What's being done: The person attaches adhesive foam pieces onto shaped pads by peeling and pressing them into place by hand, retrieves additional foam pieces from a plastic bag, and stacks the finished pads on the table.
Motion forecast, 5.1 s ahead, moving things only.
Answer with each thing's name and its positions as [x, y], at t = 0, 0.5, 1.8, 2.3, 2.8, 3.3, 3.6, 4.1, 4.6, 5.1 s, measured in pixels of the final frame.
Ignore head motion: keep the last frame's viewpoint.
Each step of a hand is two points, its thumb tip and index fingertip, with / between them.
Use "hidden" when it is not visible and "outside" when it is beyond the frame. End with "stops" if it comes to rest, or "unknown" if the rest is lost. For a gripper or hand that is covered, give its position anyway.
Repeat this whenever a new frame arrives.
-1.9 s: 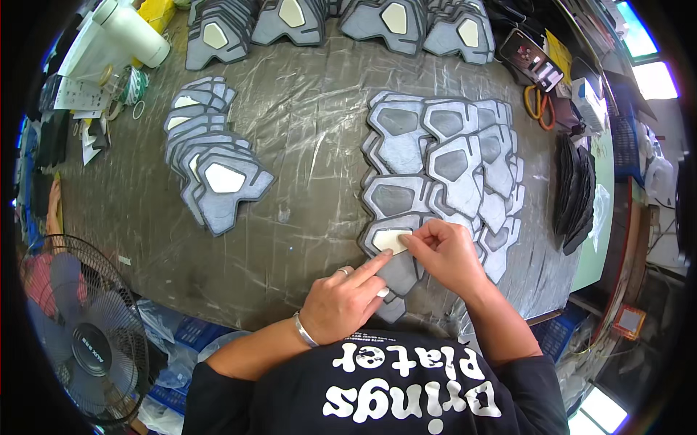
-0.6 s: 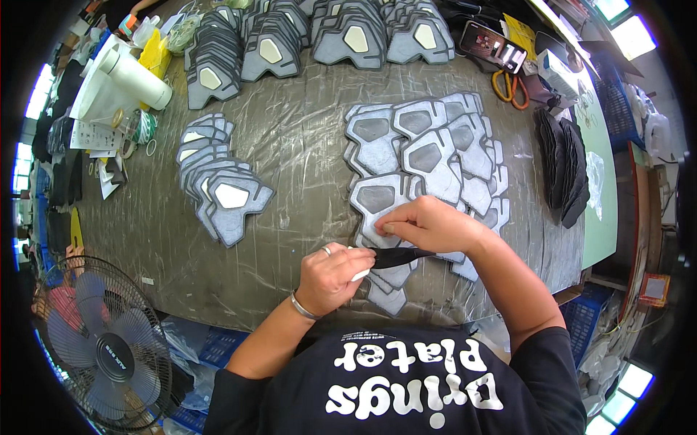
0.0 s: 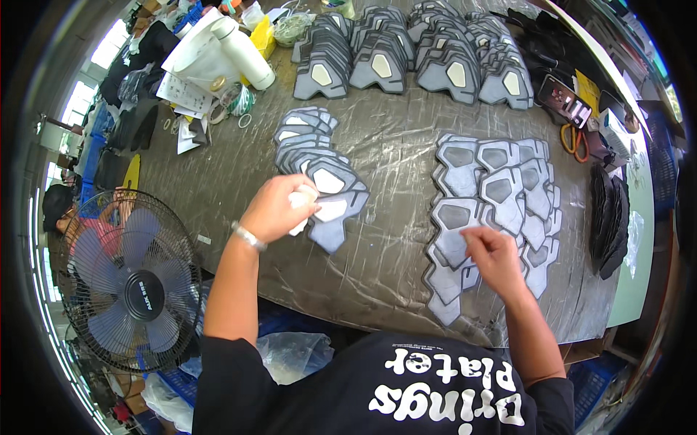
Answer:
gray shaped pad: [332, 219] [330, 195] [333, 198] [334, 199] [329, 196] stops
white foam piece: [330, 209] [329, 184] [329, 186] [328, 186] stops
bunch of white foam pieces: [300, 209] [309, 176] hidden hidden [316, 213] [397, 292] [416, 312] [410, 296] [420, 214] hidden
gray shaped pad: [455, 226] [455, 226] [455, 226] [455, 226] [455, 226] [455, 226] [455, 226] [455, 226] [453, 227] [474, 231]
white foam piece: hidden hidden hidden hidden hidden [424, 257] [445, 279] [446, 279] [480, 189] [434, 187]
left hand: [317, 207]/[311, 197] [313, 181]/[316, 167] [328, 208]/[321, 179] [325, 210]/[329, 188] [318, 213]/[317, 191] [419, 273]/[423, 263] [442, 298]/[446, 293] [434, 286]/[434, 280] [437, 214]/[431, 197] [466, 258]/[476, 251]
right hand: [470, 238]/[465, 234] [464, 268]/[460, 264] [346, 188]/[350, 185] [346, 184]/[350, 183] [353, 218]/[351, 210] [440, 251]/[431, 254] [449, 292]/[444, 275] [455, 281]/[455, 280] [493, 188]/[481, 193] [441, 180]/[445, 190]

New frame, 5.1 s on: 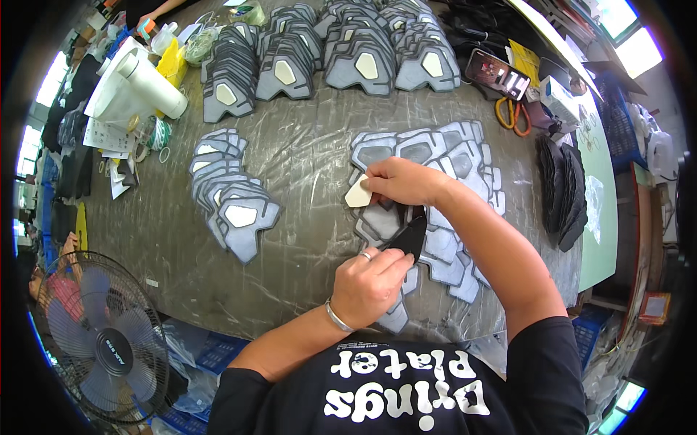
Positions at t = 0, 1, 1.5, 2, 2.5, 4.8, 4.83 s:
gray shaped pad: [405, 237] [408, 251] [405, 304] [406, 310] [377, 355] [315, 292] [314, 292]
white foam piece: [358, 194] [371, 185] [395, 146] [376, 219] [367, 198] [312, 278] [312, 278]
left hand: [401, 267]/[410, 258] [396, 288]/[403, 281] [371, 323]/[378, 321] [373, 328]/[380, 327] [338, 356]/[338, 359] [298, 316]/[301, 297] [298, 316]/[301, 297]
right hand: [363, 185]/[371, 194] [387, 185]/[388, 179] [411, 151]/[408, 148] [388, 227]/[389, 220] [379, 207]/[380, 200] [327, 273]/[336, 280] [327, 273]/[336, 280]

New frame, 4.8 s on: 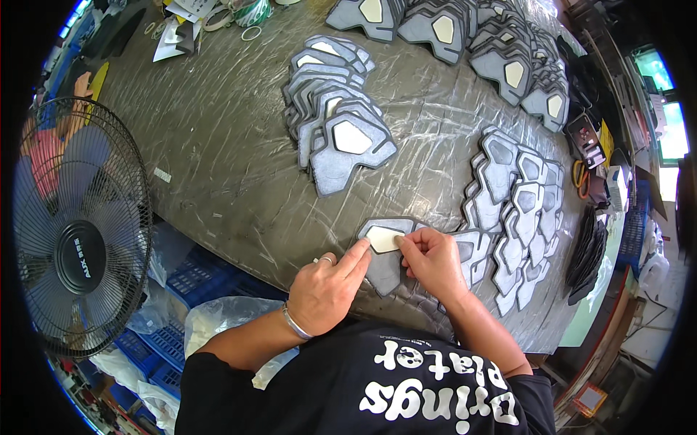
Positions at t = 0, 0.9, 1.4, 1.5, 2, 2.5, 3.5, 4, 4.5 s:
bunch of white foam pieces: hidden hidden [326, 275] [329, 278] [398, 315] [401, 264] [365, 236] [347, 222] [381, 302]
gray shaped pad: [387, 256] [385, 256] [349, 164] stops
white foam piece: [383, 239] [383, 237] [360, 154] stops
gray shaped pad: [469, 253] [469, 253] [469, 253] [469, 253] [469, 253] [469, 253] [460, 319] [379, 252] [404, 254]
white foam piece: [488, 338] [488, 338] [488, 338] [488, 338] [475, 334] [511, 293] [500, 279] [498, 283] [442, 290]
left hand: [350, 275]/[364, 256] [350, 271]/[361, 254] [339, 252]/[337, 241] [346, 255]/[344, 244] [420, 316]/[413, 307] [426, 263]/[420, 241] [416, 312]/[430, 319] [370, 221]/[364, 215] [405, 294]/[407, 279]
right hand: [399, 239]/[401, 249] [395, 236]/[408, 205] [428, 162]/[432, 141] [476, 194]/[478, 179] [460, 334]/[466, 326] [493, 290]/[487, 283] [485, 274]/[473, 264] [488, 280]/[485, 271] [450, 282]/[445, 274]

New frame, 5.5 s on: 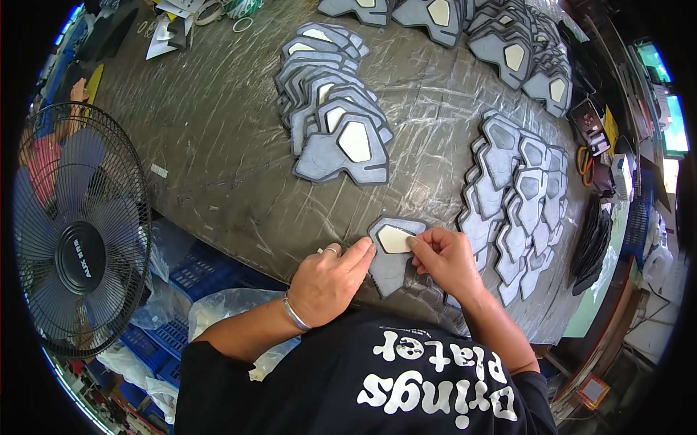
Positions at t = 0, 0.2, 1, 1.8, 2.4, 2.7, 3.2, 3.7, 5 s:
bunch of white foam pieces: hidden hidden hidden [383, 247] [414, 291] [413, 300] [402, 269] hidden hidden
gray shaped pad: [392, 254] [393, 254] [392, 255] [346, 158] stops
white foam piece: [395, 239] [395, 239] [397, 239] [359, 148] stops
gray shaped pad: [473, 290] [473, 290] [473, 290] [473, 290] [473, 290] [473, 290] [473, 290] [444, 274] [439, 273]
white foam piece: hidden hidden hidden [400, 239] [451, 276] [442, 294] [443, 291] [440, 266] [435, 261]
left hand: [355, 269]/[369, 247] [356, 270]/[370, 247] [357, 268]/[374, 246] [388, 208]/[396, 199] [442, 280]/[437, 267] [440, 292]/[436, 288] [417, 270]/[425, 250] [408, 291]/[422, 280] [414, 289]/[420, 280]
right hand: [411, 240]/[414, 250] [410, 240]/[414, 251] [401, 245]/[414, 225] [418, 246]/[409, 227] [461, 290]/[467, 284] [454, 299]/[451, 292] [454, 301]/[449, 297] [458, 270]/[455, 277] [448, 264]/[460, 273]

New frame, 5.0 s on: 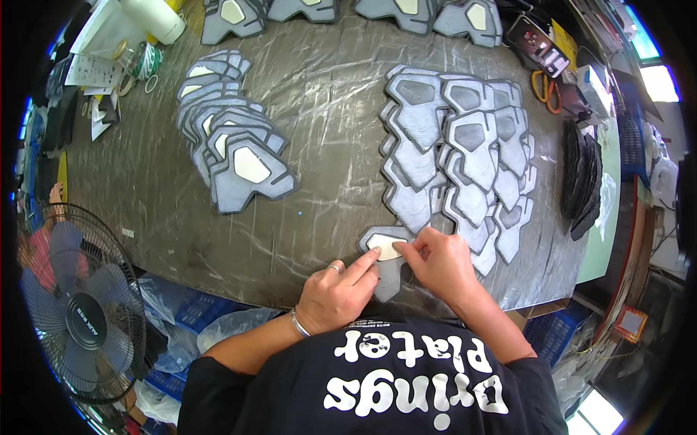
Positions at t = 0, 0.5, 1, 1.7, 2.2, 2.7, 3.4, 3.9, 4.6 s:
bunch of white foam pieces: hidden hidden [291, 246] [352, 213] [356, 204] [352, 217] [366, 213] [360, 208] [352, 202]
gray shaped pad: [387, 261] [396, 264] [341, 268] [241, 183] stops
white foam piece: [384, 247] [384, 245] [334, 253] [242, 172] stops
gray shaped pad: [413, 203] [413, 203] [413, 203] [413, 203] [413, 203] [404, 196] [408, 187] [411, 201] [450, 156]
left hand: [367, 282]/[370, 272] [384, 252]/[373, 219] [318, 256]/[312, 240] [373, 215]/[367, 190] [381, 199]/[371, 177] [375, 208]/[372, 187] [378, 208]/[383, 190] [396, 196]/[393, 203] [375, 203]/[370, 206]
right hand: [401, 246]/[419, 252] [415, 248]/[430, 225] [409, 218]/[419, 206] [404, 228]/[419, 207] [417, 228]/[430, 210] [403, 219]/[410, 207] [410, 204]/[416, 204] [426, 198]/[428, 198] [472, 160]/[475, 160]

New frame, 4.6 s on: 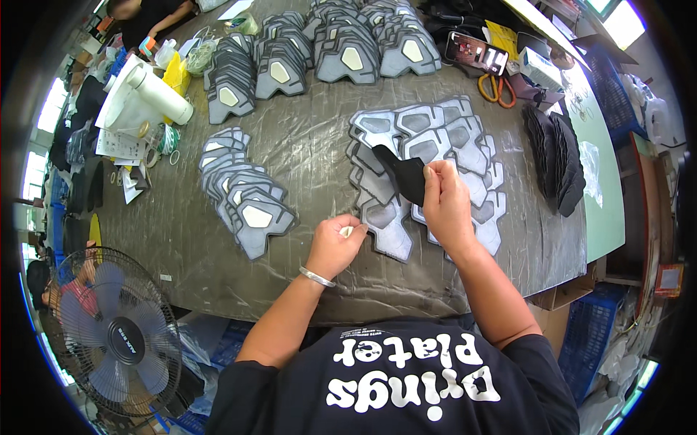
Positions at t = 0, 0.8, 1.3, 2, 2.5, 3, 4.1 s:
bunch of white foam pieces: [345, 232] hidden hidden [264, 251] [274, 261] [284, 271] [288, 264]
gray shaped pad: [402, 174] [376, 134] [376, 113] [272, 183] [298, 230] [287, 207] [247, 195]
bunch of gray shaped pads: [372, 161] [374, 172] [356, 155] [288, 234] [317, 270] [303, 246] [273, 213]
gray shaped pad: [388, 229] [388, 229] [388, 229] [388, 229] [388, 229] hidden [396, 243]
left hand: [363, 228]/[361, 232] [371, 146]/[371, 148] [356, 119]/[357, 123] [276, 220]/[284, 211] [303, 257]/[310, 250] [289, 242]/[295, 234] [278, 232]/[280, 223]
right hand: [424, 172]/[428, 172] [408, 196]/[416, 174] [416, 164]/[411, 144] [377, 242]/[377, 224] [378, 271]/[370, 258] [370, 203]/[361, 182] [422, 210]/[421, 229]

